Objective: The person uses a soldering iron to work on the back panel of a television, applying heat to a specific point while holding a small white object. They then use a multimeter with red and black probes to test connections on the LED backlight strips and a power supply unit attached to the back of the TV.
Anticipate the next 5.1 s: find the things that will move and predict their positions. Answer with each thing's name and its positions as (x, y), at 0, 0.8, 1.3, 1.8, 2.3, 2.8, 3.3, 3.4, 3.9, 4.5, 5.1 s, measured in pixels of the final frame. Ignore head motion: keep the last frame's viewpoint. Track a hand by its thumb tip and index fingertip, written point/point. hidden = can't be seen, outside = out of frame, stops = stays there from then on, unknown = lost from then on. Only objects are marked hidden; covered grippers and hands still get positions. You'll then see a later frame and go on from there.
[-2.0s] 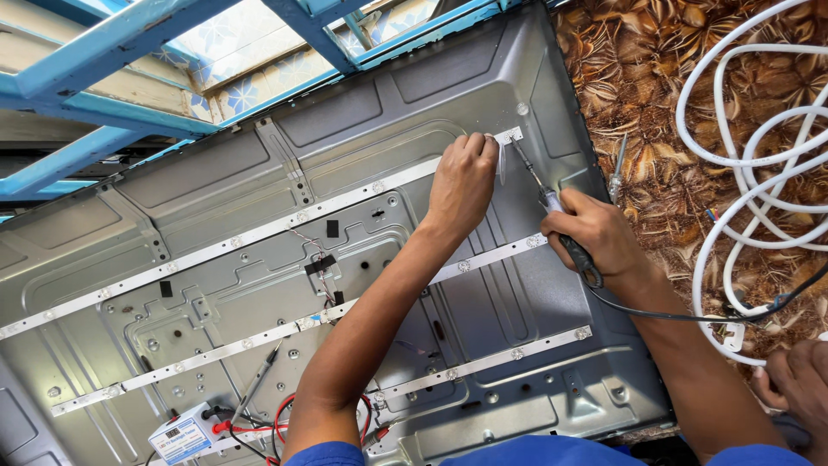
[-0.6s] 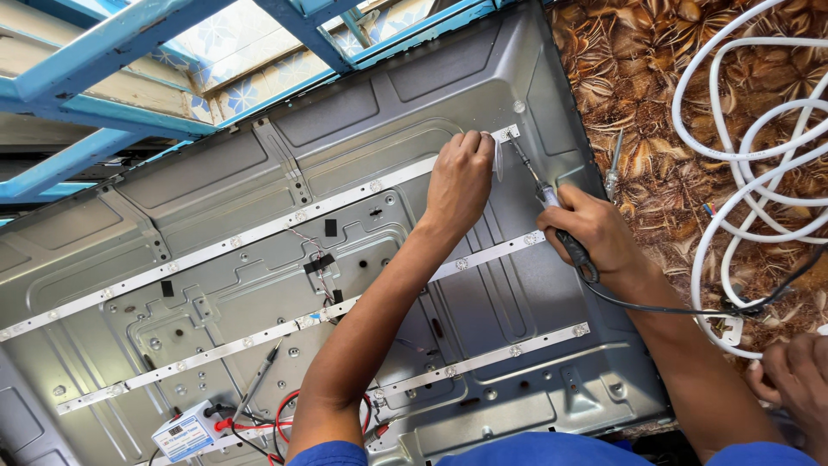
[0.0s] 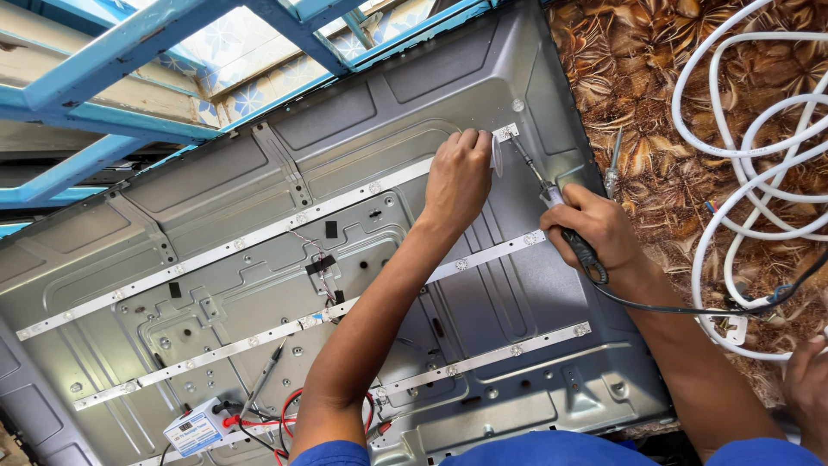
soldering iron: (558, 205) (571, 198) (598, 177) stops
small white solder spool: (495, 155) (485, 140) (485, 122) stops
left hand: (480, 163)/(482, 142) (482, 155)/(481, 131) (489, 143)/(479, 133) (499, 144)/(488, 146) stops
right hand: (549, 217)/(545, 226) (562, 214)/(543, 190) (599, 183)/(607, 173) (600, 177)/(607, 168) (600, 178)/(604, 168) (601, 178)/(606, 170) stops

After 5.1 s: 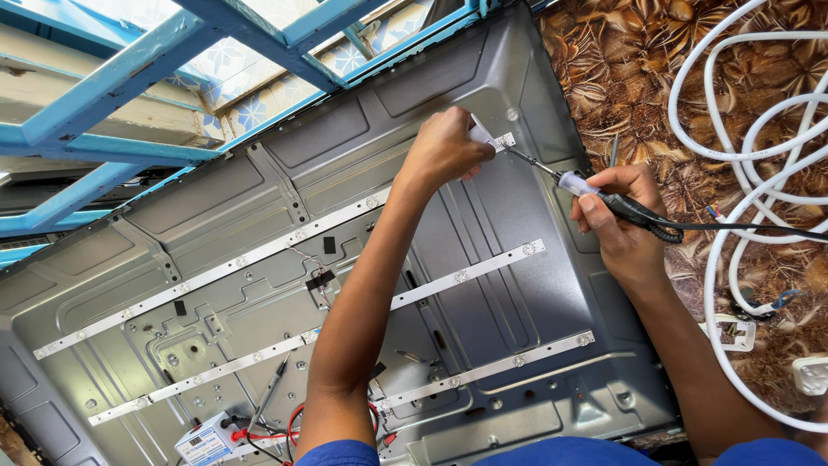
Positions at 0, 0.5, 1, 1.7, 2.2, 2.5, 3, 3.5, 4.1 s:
soldering iron: (587, 190) (587, 191) (582, 196) (583, 194) (582, 194) (581, 194) (580, 197) (584, 195) (605, 194)
right hand: (588, 193)/(593, 184) (587, 194)/(594, 184) (587, 199)/(595, 188) (588, 195)/(595, 184) (588, 195)/(595, 184) (588, 195)/(595, 184) (586, 197)/(592, 186) (591, 197)/(599, 187) (603, 195)/(611, 187)

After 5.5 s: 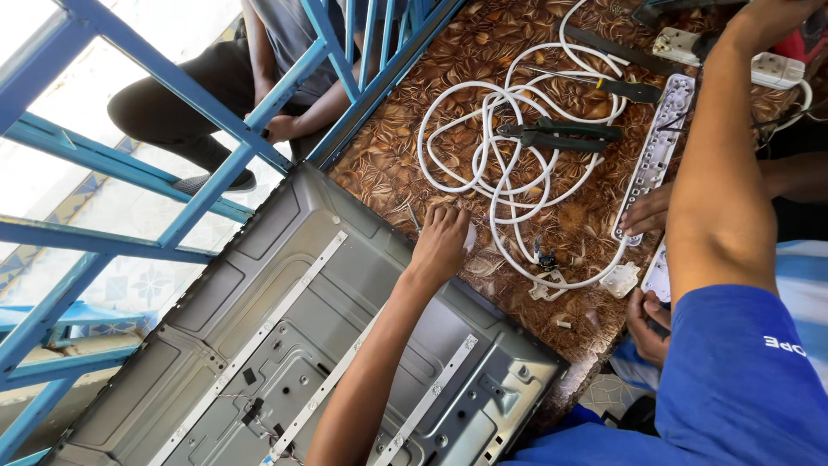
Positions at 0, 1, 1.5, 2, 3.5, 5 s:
left hand: (465, 249)/(464, 220) outside outside outside outside outside
right hand: outside/(789, 7) (586, 182)/(576, 206) unknown

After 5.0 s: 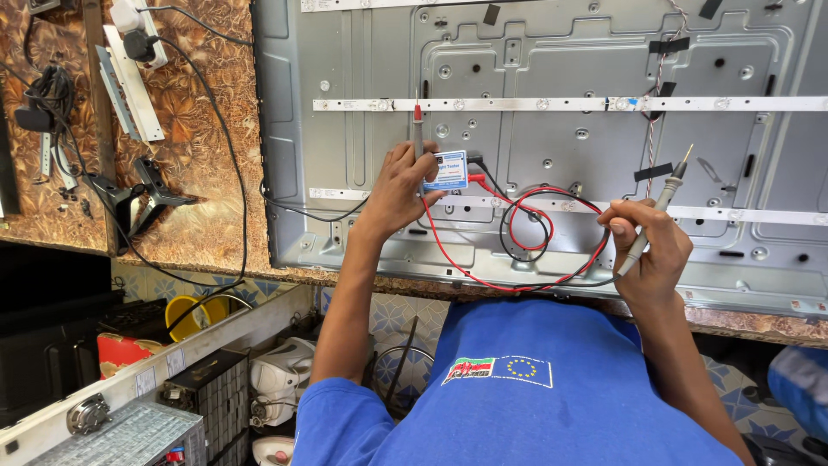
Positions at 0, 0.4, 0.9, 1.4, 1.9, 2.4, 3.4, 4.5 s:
gray test probe with black lead: (653, 220) (672, 216) (734, 208) (798, 151) outside outside outside (670, 39)
gray test probe with red lead: (418, 145) (385, 138) (445, 166) (494, 81) outside outside (678, 26) (689, 49)
left hand: (444, 196)/(427, 181) (425, 185)/(416, 147) (444, 206)/(455, 164) (509, 91)/(500, 86) outside outside (668, 27)/outside (655, 57)/(701, 25)
right hand: (619, 223)/(616, 207) (640, 228)/(636, 205) (705, 226)/(709, 183) (788, 136)/(783, 129) outside outside outside (674, 83)/(649, 78)

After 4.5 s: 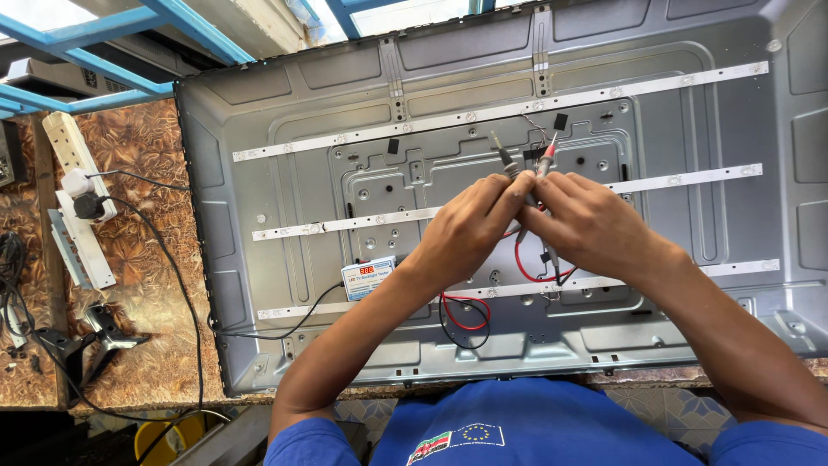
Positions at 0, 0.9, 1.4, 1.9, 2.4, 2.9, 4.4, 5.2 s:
gray test probe with black lead: (516, 181) (368, 148) (401, 99) (461, 85) (471, 91) (477, 89) stops
gray test probe with red lead: (540, 179) (605, 114) (633, 86) (596, 81) stops
left hand: (509, 195)/(531, 175) (381, 136)/(377, 136) (415, 88)/(417, 87) (481, 84)/(483, 91) (492, 94)/(495, 93) (497, 92)/(500, 96) stops

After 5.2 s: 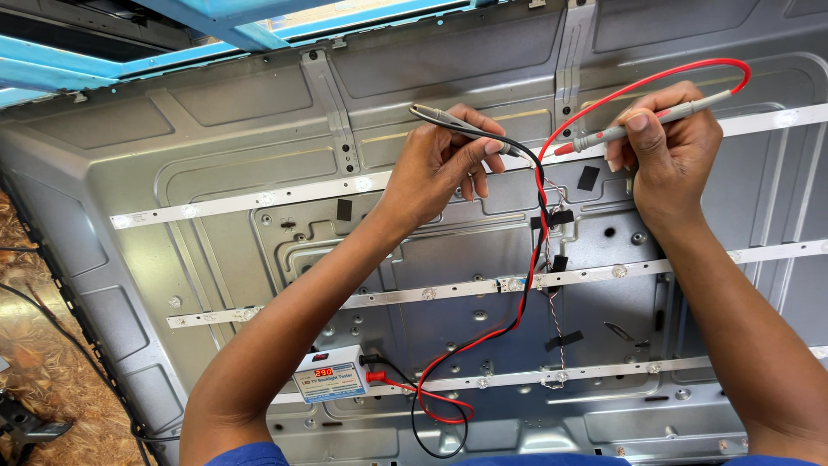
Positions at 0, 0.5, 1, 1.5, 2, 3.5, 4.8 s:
gray test probe with black lead: (461, 127) (464, 131) (456, 144) (465, 150) (466, 147) (468, 134) (469, 145)
gray test probe with red lead: (643, 122) (641, 122) (620, 123) (615, 110) (633, 124) (627, 123) (623, 130)
left hand: (499, 141)/(501, 141) (500, 145)/(502, 145) (488, 159)/(492, 156) (492, 167)/(499, 158) (497, 157)/(497, 160) (505, 150)/(507, 141) (509, 157)/(504, 157)
right hand: (637, 109)/(635, 121) (635, 110)/(636, 122) (633, 108)/(635, 116) (639, 91)/(630, 103) (616, 109)/(627, 122) (603, 112)/(604, 124) (601, 118)/(609, 137)

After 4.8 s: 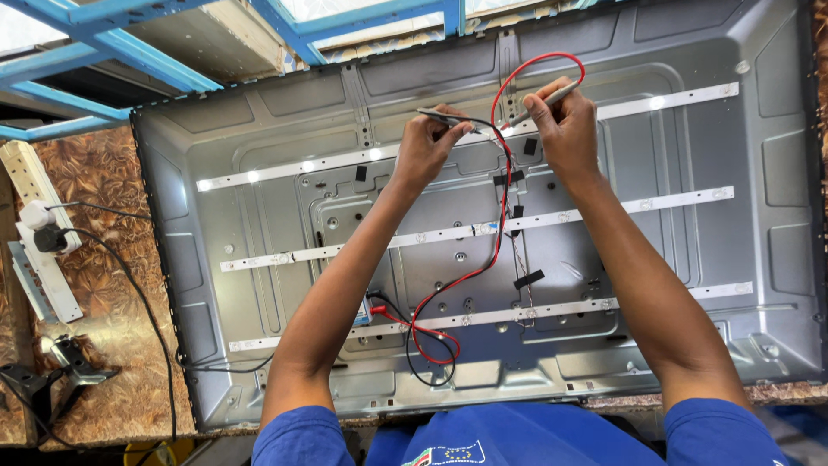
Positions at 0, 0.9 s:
gray test probe with black lead: (446, 119) (322, 304)
gray test probe with red lead: (542, 104) (731, 320)
left hand: (472, 126)/(470, 128) (333, 297)/(325, 294)
right hand: (526, 96)/(536, 111) (743, 331)/(732, 322)

